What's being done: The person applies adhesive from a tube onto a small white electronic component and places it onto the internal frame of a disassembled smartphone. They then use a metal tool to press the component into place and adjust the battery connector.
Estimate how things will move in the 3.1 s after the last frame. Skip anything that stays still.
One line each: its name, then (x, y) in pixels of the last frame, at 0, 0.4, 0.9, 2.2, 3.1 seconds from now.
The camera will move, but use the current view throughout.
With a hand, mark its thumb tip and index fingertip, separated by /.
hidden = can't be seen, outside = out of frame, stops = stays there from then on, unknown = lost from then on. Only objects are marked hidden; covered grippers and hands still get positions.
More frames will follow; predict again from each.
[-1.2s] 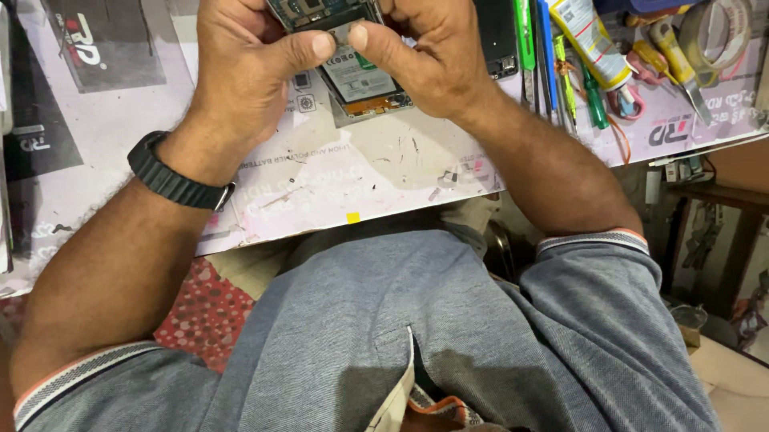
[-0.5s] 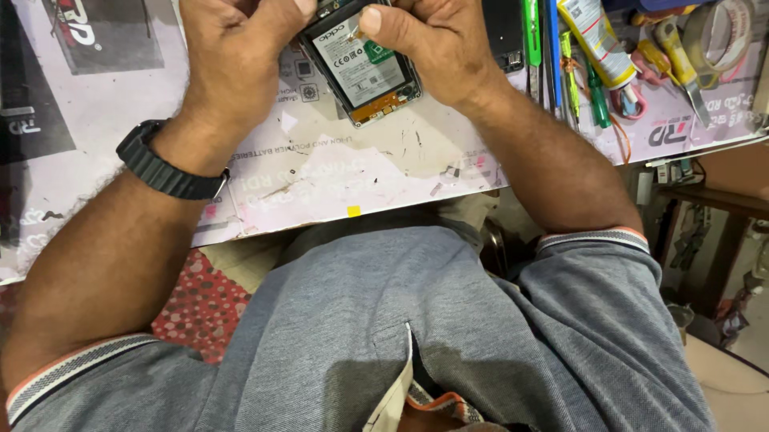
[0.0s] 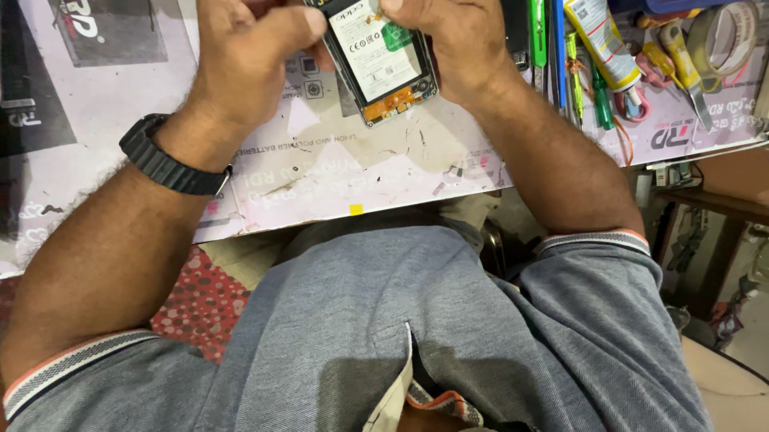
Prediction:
disassembled smartphone with exposed battery: (368, 41) (368, 41) (367, 42) (366, 54) (365, 58)
left hand: (312, 10)/(326, 17) (329, 20)/(335, 19) (326, 22)/(328, 23) (315, 28)/(325, 36) (318, 31)/(326, 34)
right hand: outside/(378, 5) (399, 0)/(388, 8) (408, 0)/(397, 8) (401, 13)/(391, 24) (396, 11)/(381, 19)

